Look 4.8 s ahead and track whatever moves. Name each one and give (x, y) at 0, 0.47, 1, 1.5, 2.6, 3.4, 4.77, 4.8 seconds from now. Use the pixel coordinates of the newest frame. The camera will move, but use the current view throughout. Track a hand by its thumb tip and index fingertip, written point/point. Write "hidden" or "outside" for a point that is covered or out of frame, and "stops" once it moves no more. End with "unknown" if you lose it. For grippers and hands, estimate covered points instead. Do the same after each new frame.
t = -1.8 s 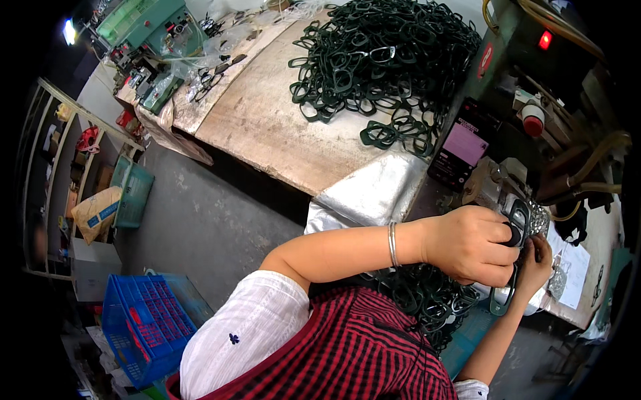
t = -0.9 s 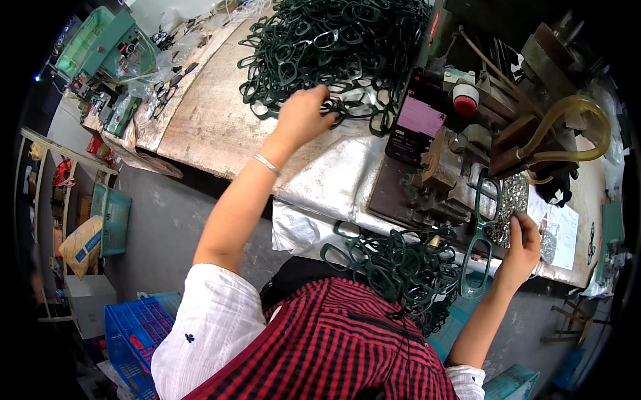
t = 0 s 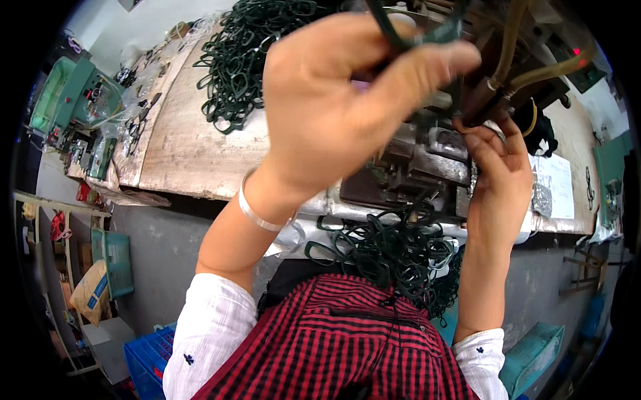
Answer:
dark green eyeglass frame: (426, 35) (440, 202) (452, 198) (454, 199) hidden hidden hidden hidden
dark green eyeglass frame: hidden (300, 110) (300, 110) (305, 106) (380, 119) (459, 205) hidden hidden
dark green eyeglass frame: hidden hidden hidden hidden hidden (268, 125) (381, 6) (386, 8)
left hand: (457, 73)/(447, 71) (453, 176)/(466, 214) (449, 191)/(456, 223) (310, 102)/(302, 96) (407, 144)/(413, 117) (431, 227)/(441, 217) (365, 40)/(344, 14) (367, 40)/(347, 15)
right hand: (471, 142)/(489, 110) (491, 196)/(498, 191) (479, 166)/(480, 151) (483, 161)/(483, 154) (475, 168)/(490, 133) (493, 169)/(497, 166) (457, 138)/(479, 116) (459, 138)/(480, 117)

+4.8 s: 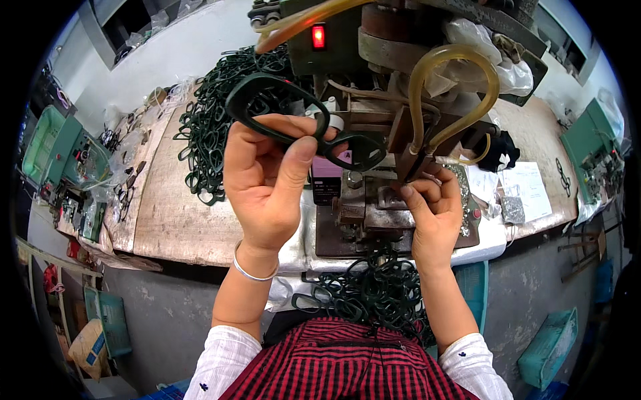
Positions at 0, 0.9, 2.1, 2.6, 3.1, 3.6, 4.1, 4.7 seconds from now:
dark green eyeglass frame: (314, 126) (400, 241) (396, 244) (396, 244) hidden hidden hidden hidden
dark green eyeglass frame: hidden (255, 179) (260, 168) (341, 121) (406, 244) stops
dark green eyeglass frame: hidden hidden hidden hidden hidden hidden (274, 142) (264, 206)
left hand: (308, 144)/(292, 125) (391, 265)/(389, 258) (259, 182)/(259, 180) (336, 158)/(334, 121) (400, 227)/(417, 244) (404, 232)/(419, 249) (269, 166)/(272, 156) (280, 219)/(279, 194)
right hand: (404, 188)/(424, 164) (456, 202)/(456, 197) (441, 201)/(443, 188) (408, 187)/(423, 159) (449, 209)/(453, 204) (463, 188)/(465, 182) (443, 187)/(443, 180) (415, 188)/(437, 161)

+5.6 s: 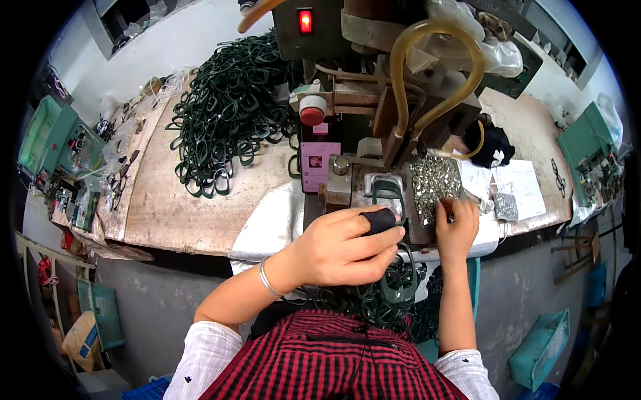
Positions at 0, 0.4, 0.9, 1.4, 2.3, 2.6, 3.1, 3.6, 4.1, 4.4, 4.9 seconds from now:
dark green eyeglass frame: hidden hidden hidden (238, 163) (393, 232) (392, 234) (385, 233) (385, 233) (385, 233) hidden hidden
dark green eyeglass frame: hidden hidden hidden hidden (251, 187) (251, 187) (251, 187) (248, 162) (259, 129) (343, 217) (395, 233)
left hand: (381, 253)/(385, 251) (382, 247)/(386, 243) (307, 157)/(293, 133) (238, 163)/(240, 155) (388, 242)/(384, 243) (387, 243)/(380, 246) (264, 181)/(261, 175) (254, 169)/(251, 168) (277, 136)/(283, 119) (332, 193)/(343, 192) (387, 214)/(402, 235)
right hand: (443, 205)/(448, 203) (446, 194)/(447, 187) (440, 187)/(441, 179) (420, 186)/(427, 168) (440, 203)/(445, 198) (435, 197)/(440, 189) (443, 185)/(444, 177) (442, 204)/(443, 194) (394, 175)/(408, 147) (416, 201)/(421, 176) (453, 191)/(454, 187)

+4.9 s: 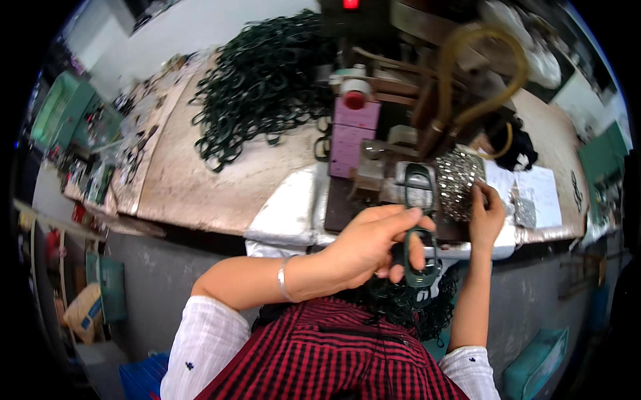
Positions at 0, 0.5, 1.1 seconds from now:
left hand: (415, 204)/(427, 227) (305, 146)/(304, 145) (282, 145)/(284, 141)

